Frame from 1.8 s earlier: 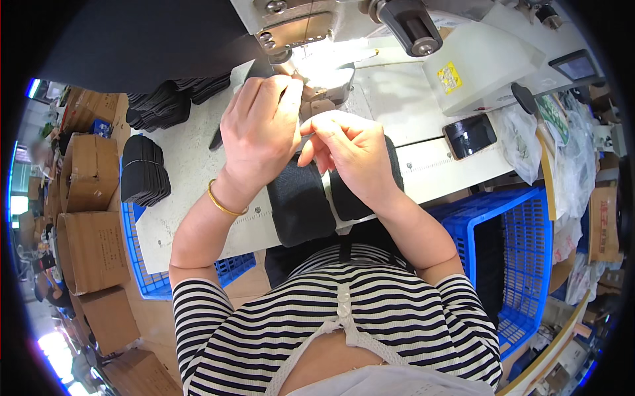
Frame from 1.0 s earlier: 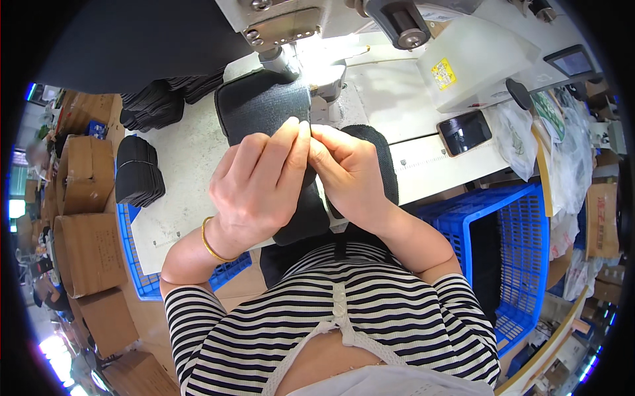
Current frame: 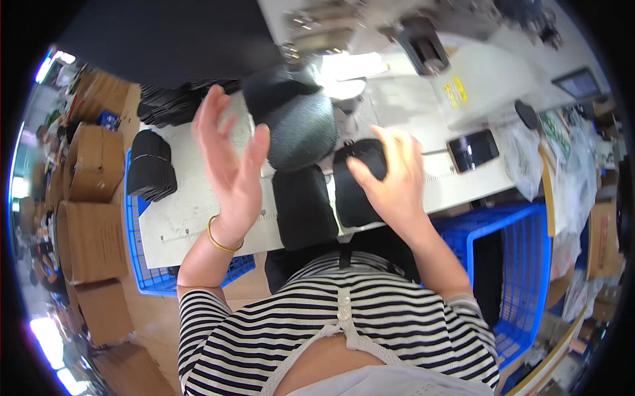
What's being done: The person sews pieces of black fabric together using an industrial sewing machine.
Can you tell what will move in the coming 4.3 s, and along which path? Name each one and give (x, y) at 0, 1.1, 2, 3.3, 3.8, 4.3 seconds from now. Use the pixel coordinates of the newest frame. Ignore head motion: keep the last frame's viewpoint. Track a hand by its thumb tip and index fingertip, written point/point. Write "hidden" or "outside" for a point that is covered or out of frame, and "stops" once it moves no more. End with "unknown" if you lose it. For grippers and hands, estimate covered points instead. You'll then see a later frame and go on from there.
black fabric pieces: (304, 206) (306, 186) (287, 135) (290, 92) (286, 84) (297, 103)
left hand: (271, 135)/(258, 97) (311, 178)/(309, 157) (280, 113)/(270, 97) (289, 134)/(306, 110) (291, 119)/(306, 93) (285, 108)/(296, 86)
right hand: (354, 164)/(375, 132) (351, 164)/(336, 158) (345, 167)/(342, 160) (331, 115)/(321, 134) (324, 127)/(308, 135) (319, 129)/(305, 128)

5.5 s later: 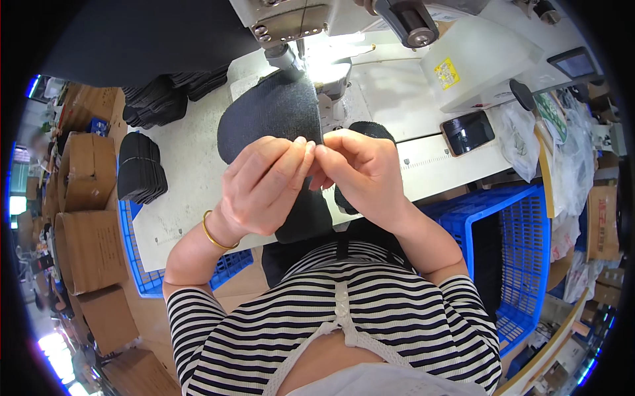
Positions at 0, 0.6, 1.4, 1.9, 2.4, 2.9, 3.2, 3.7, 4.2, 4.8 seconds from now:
black fabric pieces: (270, 114) (250, 93) (242, 76) (271, 106) (265, 93) (261, 88) (252, 82) (269, 111) hidden hidden
black fabric pieces: (304, 216) (304, 216) (304, 216) (304, 216) (304, 216) (304, 216) (304, 216) (304, 216) (304, 216) (299, 183)
left hand: (294, 166)/(307, 144) (291, 132)/(301, 104) (284, 99)/(294, 77) (239, 114)/(264, 91) (273, 139)/(302, 110) (293, 128)/(305, 101) (289, 115)/(300, 90) (209, 113)/(208, 86) (247, 113)/(229, 99) (298, 175)/(298, 151)
right hand: (318, 151)/(309, 158) (319, 109)/(308, 126) (314, 114)/(302, 126) (293, 116)/(291, 129) (296, 122)/(296, 137) (311, 116)/(298, 118) (308, 105)/(297, 115) (342, 153)/(370, 116) (355, 171)/(377, 135) (371, 151)/(372, 140)

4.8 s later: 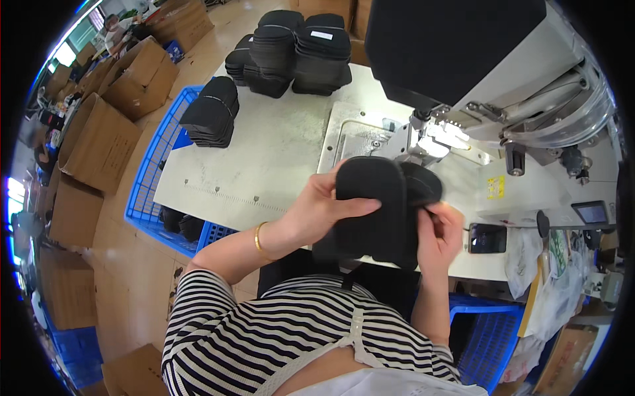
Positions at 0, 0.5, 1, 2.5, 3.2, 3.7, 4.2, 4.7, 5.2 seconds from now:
black fabric pieces: (371, 208) (367, 168) (381, 155) (403, 136) (404, 122) (396, 111) (403, 130) (400, 144) (390, 146)
left hand: (372, 202)/(377, 185) (349, 160)/(350, 141) (373, 139)/(372, 120) (371, 165)/(398, 154) (376, 155)/(401, 137) (385, 152)/(403, 136) (381, 139)/(405, 125) (375, 154)/(406, 141) (363, 182)/(387, 169)
right hand: (420, 214)/(426, 205) (391, 219)/(394, 211) (398, 202)/(395, 192) (390, 185)/(383, 154) (383, 170)/(385, 132) (380, 169)/(390, 129) (385, 168)/(388, 134) (388, 169)/(387, 137) (393, 188)/(379, 187)

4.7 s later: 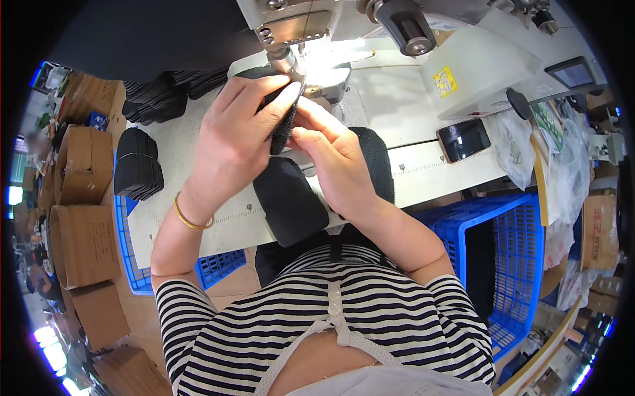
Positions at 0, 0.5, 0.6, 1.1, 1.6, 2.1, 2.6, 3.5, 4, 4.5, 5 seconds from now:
black fabric pieces: (276, 104) (272, 111) (270, 112) (272, 104) (242, 91) (226, 91) (266, 90) (268, 101) (263, 84) (283, 111) hidden
left hand: (274, 122)/(297, 90) (279, 158)/(291, 133) (285, 162)/(299, 143) (291, 147)/(304, 128) (291, 122)/(298, 98) (280, 105)/(291, 79) (239, 102)/(256, 77) (295, 155)/(311, 119) (286, 121)/(303, 99) (242, 67)/(261, 66) (294, 194)/(257, 172)
right hand: (294, 132)/(280, 96) (314, 147)/(300, 153) (314, 149)/(300, 155) (319, 142)/(310, 148) (314, 104)/(303, 113) (315, 115)/(305, 122) (295, 122)/(290, 125) (313, 131)/(299, 126) (311, 119)/(296, 120) (357, 182)/(388, 147) (358, 181)/(380, 149)

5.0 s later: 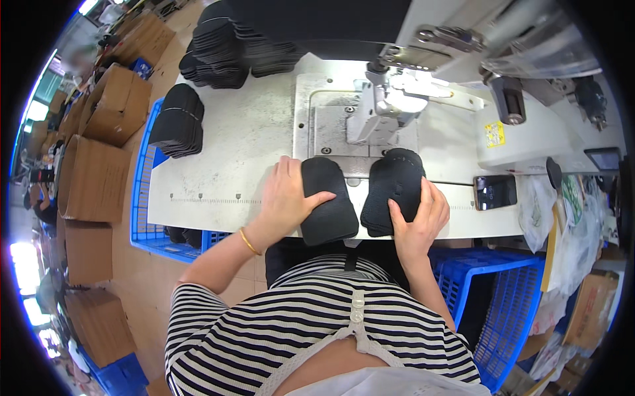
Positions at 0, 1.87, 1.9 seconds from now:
black fabric pieces: (326, 200) (383, 110) (384, 111)
left hand: (329, 197)/(299, 166) (351, 62)/(344, 51) (351, 62)/(344, 51)
right hand: (392, 202)/(422, 178) (389, 131)/(375, 134) (388, 132)/(374, 134)

